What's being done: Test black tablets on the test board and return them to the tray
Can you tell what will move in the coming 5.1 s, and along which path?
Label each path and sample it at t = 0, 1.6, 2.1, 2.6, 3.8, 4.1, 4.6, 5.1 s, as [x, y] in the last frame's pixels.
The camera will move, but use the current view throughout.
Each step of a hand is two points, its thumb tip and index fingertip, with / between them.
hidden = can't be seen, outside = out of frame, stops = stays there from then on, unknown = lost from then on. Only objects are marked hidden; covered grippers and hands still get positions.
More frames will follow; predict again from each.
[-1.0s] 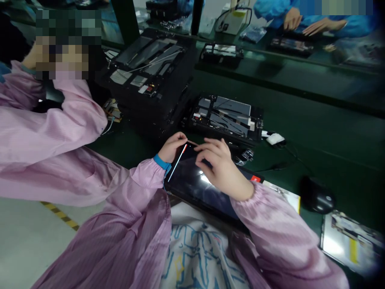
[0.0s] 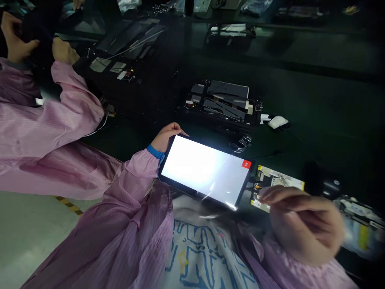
black tablet: [206, 171] [196, 164] [198, 162] [198, 162] [201, 166] [202, 166] [204, 171] [202, 172]
clear protective film: [236, 215] hidden hidden hidden [220, 171] [256, 175] [271, 174] [203, 173]
left hand: [182, 131]/[178, 131] [189, 130]/[181, 126] [191, 129]/[184, 126] [190, 133]/[186, 127] [190, 131]/[187, 128] [189, 132]/[187, 130] [188, 132]/[186, 132] [182, 122]/[186, 133]

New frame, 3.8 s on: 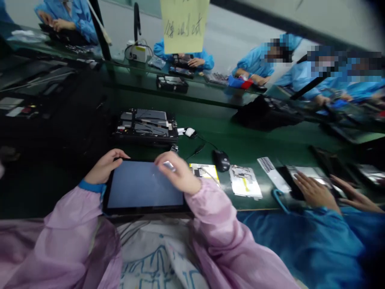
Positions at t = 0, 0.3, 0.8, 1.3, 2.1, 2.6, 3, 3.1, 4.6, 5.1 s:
clear protective film: [156, 185] [186, 177] [195, 173] [147, 193] hidden hidden hidden hidden hidden hidden
white USB cable: [208, 173] [208, 173] [208, 173] [208, 173] [208, 173] [208, 173] [208, 173] [208, 173] [208, 173] [194, 179]
left hand: [126, 158]/[126, 156] [127, 159]/[126, 158] [126, 160]/[126, 160] [119, 152]/[126, 160] [113, 148]/[125, 160] [115, 148]/[124, 157] [116, 148]/[124, 156] [116, 149]/[125, 157] [123, 152]/[125, 159] [123, 153]/[122, 154]
right hand: [159, 166]/[159, 169] [208, 145]/[210, 148] [208, 140]/[207, 144] [153, 182]/[155, 168] [182, 201]/[186, 175] [208, 179]/[207, 174] [202, 177]/[203, 170] [202, 178]/[203, 170] [205, 172]/[207, 172] [196, 178]/[197, 183]

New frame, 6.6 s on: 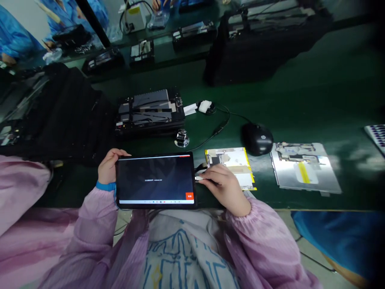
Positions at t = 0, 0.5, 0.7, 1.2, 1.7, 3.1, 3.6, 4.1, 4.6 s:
black tablet: [155, 181] [155, 183] [156, 184] [160, 186] [161, 187] [156, 186] [154, 185] [157, 182] [157, 180]
white USB cable: [200, 178] [198, 178] [201, 179] [205, 181] [207, 181] hidden hidden [233, 162] [233, 162]
right hand: [200, 179]/[199, 178] [195, 180]/[194, 179] [198, 182]/[195, 179] [198, 189]/[196, 185] [198, 190]/[196, 187] [207, 143]/[205, 130] [201, 147]/[199, 145] [203, 179]/[198, 176] [202, 181]/[199, 178]

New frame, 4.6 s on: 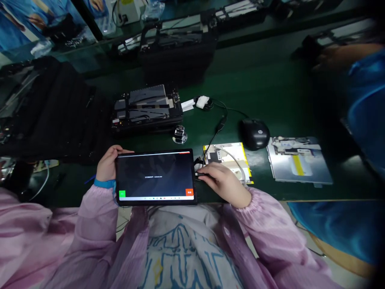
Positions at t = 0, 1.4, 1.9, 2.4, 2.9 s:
black tablet: [156, 177] [156, 194] [157, 187] stops
black adapter cable: [220, 125] [199, 148] [205, 139] [213, 137] [209, 134]
left hand: [120, 148]/[119, 150] [111, 161]/[120, 162] [117, 155]/[122, 157] stops
right hand: [200, 177]/[197, 174] [193, 191]/[193, 186] [193, 184]/[193, 183] [208, 147]/[212, 141] [132, 234]/[121, 210]

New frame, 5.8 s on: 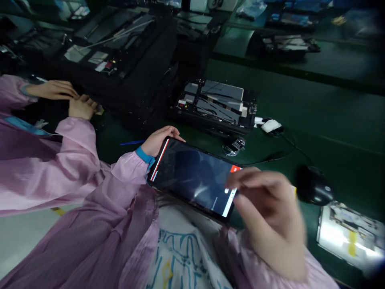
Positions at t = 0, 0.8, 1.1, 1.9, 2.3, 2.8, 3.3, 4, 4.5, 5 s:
left hand: [176, 125]/[176, 134] [176, 124]/[176, 133] [176, 123]/[176, 131] [177, 124]/[177, 131] [175, 124]/[177, 130] [175, 123]/[177, 130] [176, 123]/[176, 129] [174, 123]/[176, 129] [177, 132]/[175, 131] [166, 144]/[164, 138]

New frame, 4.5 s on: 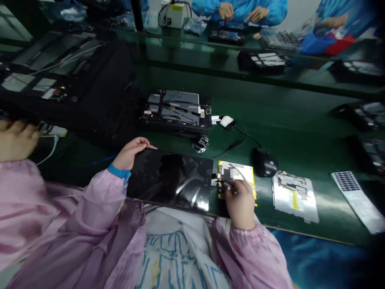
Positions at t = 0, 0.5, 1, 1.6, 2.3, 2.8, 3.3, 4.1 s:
black tablet: [170, 180] [165, 183] [179, 205] [166, 190] [171, 184] stops
blue marker pen: [104, 160] [104, 160] [104, 160] [104, 160] [133, 195] [160, 212] [175, 204] [158, 200]
blue pen cap: hidden hidden hidden hidden hidden [195, 209] [204, 147] [191, 197]
left hand: [148, 145]/[146, 144] [139, 158]/[137, 152] [104, 219]/[96, 222] [122, 199]/[131, 192] [144, 210]/[145, 198] [181, 205]/[182, 210] [190, 205]/[189, 209] [183, 196]/[176, 197]
right hand: [227, 185]/[224, 183] [225, 183]/[224, 184] [219, 195]/[216, 191] [201, 201]/[199, 187] [179, 220]/[175, 214] [205, 212]/[206, 229] [204, 150]/[202, 153] [195, 200]/[188, 204]

